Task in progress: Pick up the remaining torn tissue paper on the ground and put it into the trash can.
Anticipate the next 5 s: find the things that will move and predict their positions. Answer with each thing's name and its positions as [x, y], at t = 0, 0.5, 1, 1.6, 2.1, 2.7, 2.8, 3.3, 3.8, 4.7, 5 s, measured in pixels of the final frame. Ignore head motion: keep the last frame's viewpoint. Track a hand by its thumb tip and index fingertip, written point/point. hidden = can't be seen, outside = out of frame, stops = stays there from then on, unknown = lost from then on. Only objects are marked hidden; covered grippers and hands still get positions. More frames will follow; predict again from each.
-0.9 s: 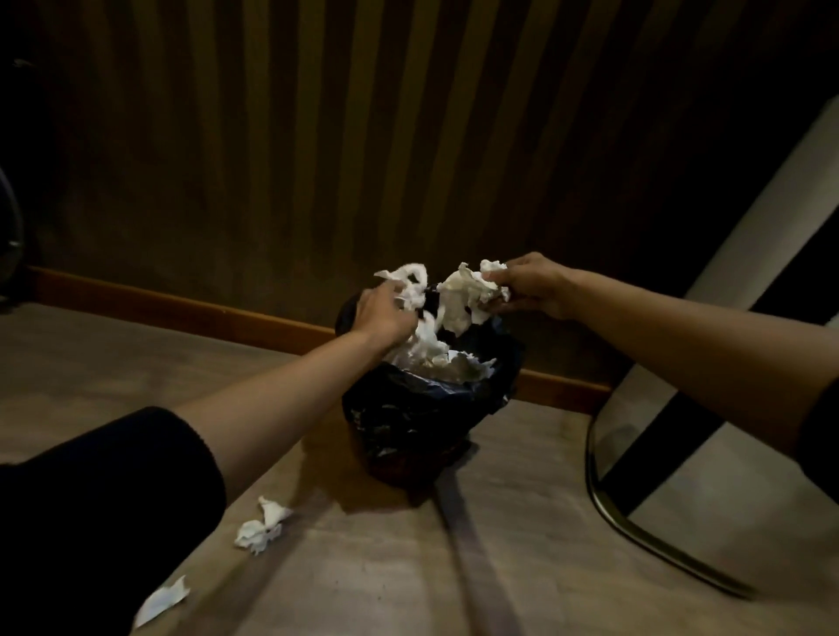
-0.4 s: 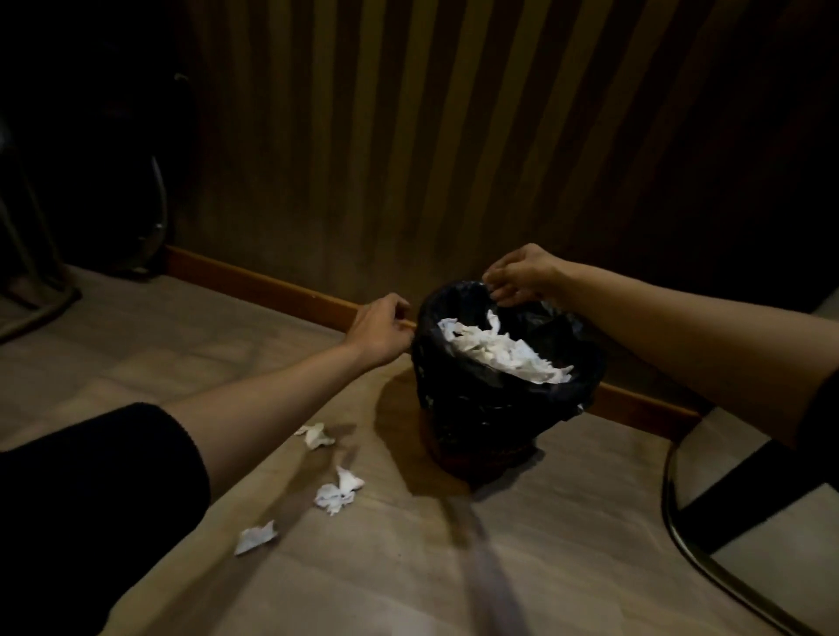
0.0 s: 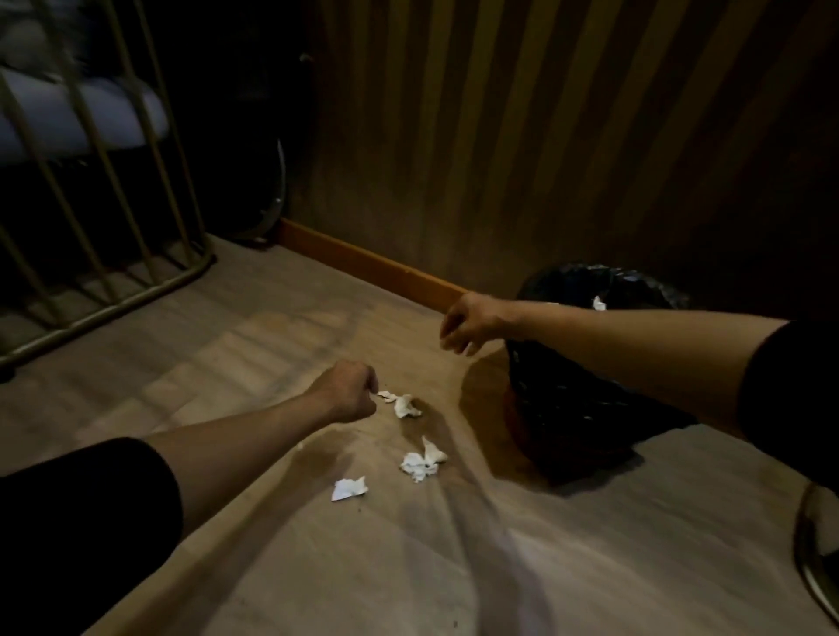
small flat white tissue piece: [349, 489] [358, 482] [383, 409] [352, 397] [436, 321] [617, 305] [617, 308] hidden hidden hidden hidden
crumpled white tissue piece: [422, 460] [414, 461] [405, 411] [401, 411] [491, 310] [691, 283] [694, 294] hidden hidden hidden hidden
tiny white tissue scrap: hidden [306, 444] [306, 444] [306, 444] [306, 444] [306, 444] [306, 444] [306, 444] [303, 441] [299, 434] [334, 419]
left hand: [368, 406]/[373, 396] [354, 494]/[358, 471] [383, 417]/[377, 409] [359, 395]/[345, 402] [442, 325]/[429, 328] [602, 306]/[608, 301] [608, 321]/[604, 303] [491, 298]/[491, 283] [351, 366]/[334, 335] [305, 443]/[300, 442] [333, 417]/[332, 419]
right hand: [445, 345]/[445, 341] [415, 469]/[421, 439] [411, 427]/[419, 417] [410, 419]/[414, 406] [500, 315]/[503, 306] [693, 289]/[702, 279] [697, 298]/[706, 289] [616, 291]/[619, 265] [413, 321]/[417, 316] [382, 390]/[384, 386] [376, 386]/[374, 389]

